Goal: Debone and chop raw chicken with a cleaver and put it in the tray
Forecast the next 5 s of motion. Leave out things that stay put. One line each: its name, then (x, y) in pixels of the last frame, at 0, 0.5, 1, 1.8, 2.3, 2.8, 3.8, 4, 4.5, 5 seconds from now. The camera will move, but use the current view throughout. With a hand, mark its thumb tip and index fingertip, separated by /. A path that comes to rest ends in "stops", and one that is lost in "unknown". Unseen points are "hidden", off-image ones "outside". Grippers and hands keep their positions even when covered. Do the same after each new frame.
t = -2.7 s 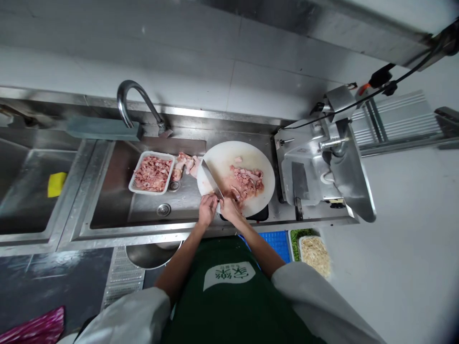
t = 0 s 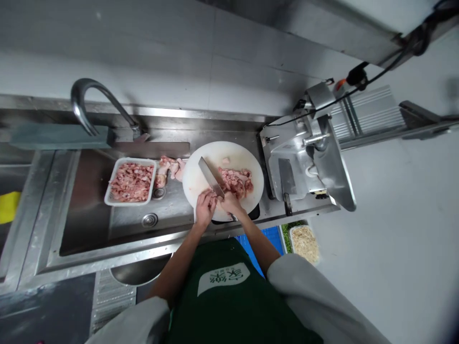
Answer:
steel cleaver: (210, 177) (278, 191) (225, 207) (215, 189) (210, 186) (237, 171) (220, 168) (213, 182) (208, 185) (204, 192)
raw chicken strip: hidden (247, 187) (196, 168) (213, 199) (212, 200) (215, 198) (215, 197) (212, 199) (210, 202) (208, 208)
left hand: (215, 200)/(216, 195) (245, 192)/(249, 186) (205, 170)/(200, 167) (186, 193)/(186, 193) (203, 200)/(205, 199) (211, 200)/(218, 195) (211, 202)/(212, 202) (214, 202)/(216, 202) (213, 204)/(215, 204) (209, 210)/(211, 208)
right hand: (218, 197)/(220, 201) (273, 210)/(268, 216) (239, 228)/(238, 236) (229, 211)/(227, 209) (220, 206)/(220, 198) (244, 194)/(243, 189) (227, 199)/(225, 189) (223, 203)/(220, 196) (219, 204)/(219, 196) (215, 210)/(217, 204)

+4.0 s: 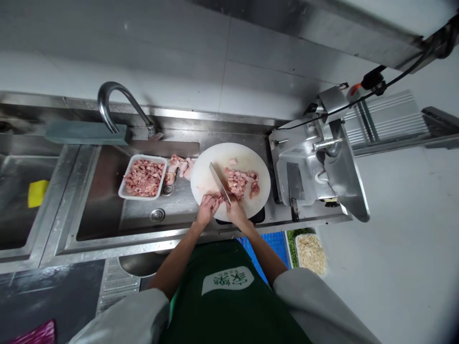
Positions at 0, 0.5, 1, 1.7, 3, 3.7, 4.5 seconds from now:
steel cleaver: (219, 182) (214, 185) (210, 192) (290, 206) (221, 180) (217, 188) (240, 182)
raw chicken strip: (217, 199) (215, 201) (213, 207) hidden hidden hidden hidden
right hand: (228, 203)/(225, 196) (223, 203)/(224, 196) (219, 209)/(222, 204) (284, 224)/(276, 229) (234, 208)/(233, 202) (228, 208)/(225, 206) (246, 207)/(243, 211)

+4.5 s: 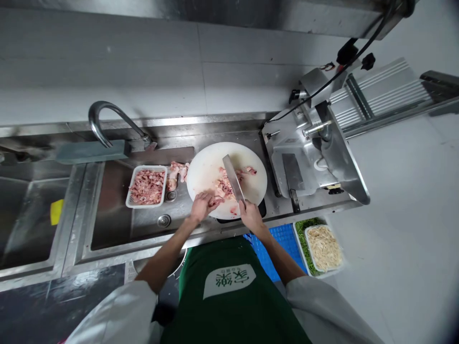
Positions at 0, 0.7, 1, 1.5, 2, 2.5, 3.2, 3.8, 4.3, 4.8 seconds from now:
steel cleaver: (232, 179) (210, 184) (207, 185) (202, 186) (229, 175) (286, 211) (226, 195) (211, 190) (206, 190) (200, 193)
raw chicken strip: (217, 201) (214, 204) (211, 208) (211, 208) hidden hidden hidden hidden hidden hidden
raw chicken strip: hidden hidden hidden hidden hidden (242, 174) (208, 189) (209, 201) (207, 202) (204, 205)
left hand: (220, 202)/(216, 201) (214, 212)/(214, 211) (216, 213)/(217, 210) (210, 219)/(210, 216) (218, 203)/(220, 201) (245, 177)/(243, 178) (209, 189)/(210, 185) (210, 207)/(212, 203) (209, 206)/(212, 201) (204, 209)/(206, 207)
right hand: (241, 203)/(239, 207) (225, 204)/(226, 205) unknown

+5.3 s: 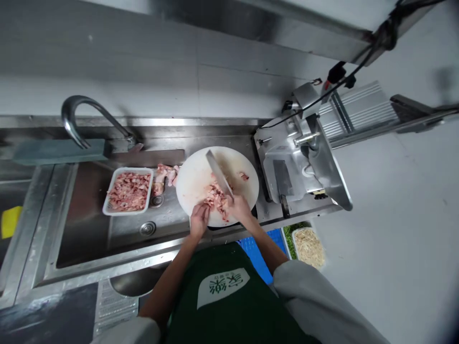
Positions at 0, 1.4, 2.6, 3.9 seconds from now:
steel cleaver: hidden (234, 199) (235, 191) (204, 196)
pile of chopped chicken: (217, 198) (223, 184) hidden hidden
left hand: (207, 210)/(210, 208) (235, 193)/(225, 181) unknown

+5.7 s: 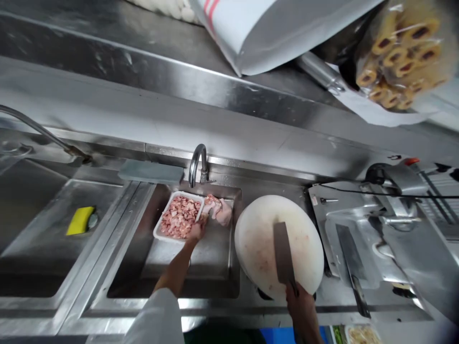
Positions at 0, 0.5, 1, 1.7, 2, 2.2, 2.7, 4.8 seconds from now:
steel cleaver: (283, 254) (286, 257) (289, 260) (325, 282) (281, 261) (318, 255) (311, 263) (316, 247)
whole raw chicken leg: (206, 209) (207, 208) (221, 240) hidden hidden hidden (160, 338) outside

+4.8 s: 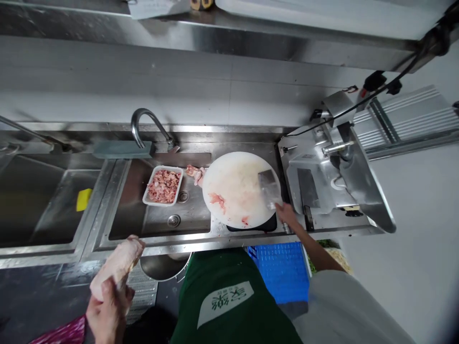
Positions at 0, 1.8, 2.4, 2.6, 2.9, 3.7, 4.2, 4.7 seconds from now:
steel cleaver: (270, 189) (186, 189) (169, 232) (169, 241) (211, 232) (251, 190) (234, 182) (248, 146)
whole raw chicken leg: (117, 267) hidden outside outside (93, 291) (219, 201) stops
right hand: (270, 202)/(271, 207) (192, 207)/(200, 213) (185, 248)/(177, 236) (190, 263)/(182, 252) (216, 243)/(212, 240) (254, 208)/(255, 203) (240, 202)/(241, 199) (242, 187)/(243, 187)

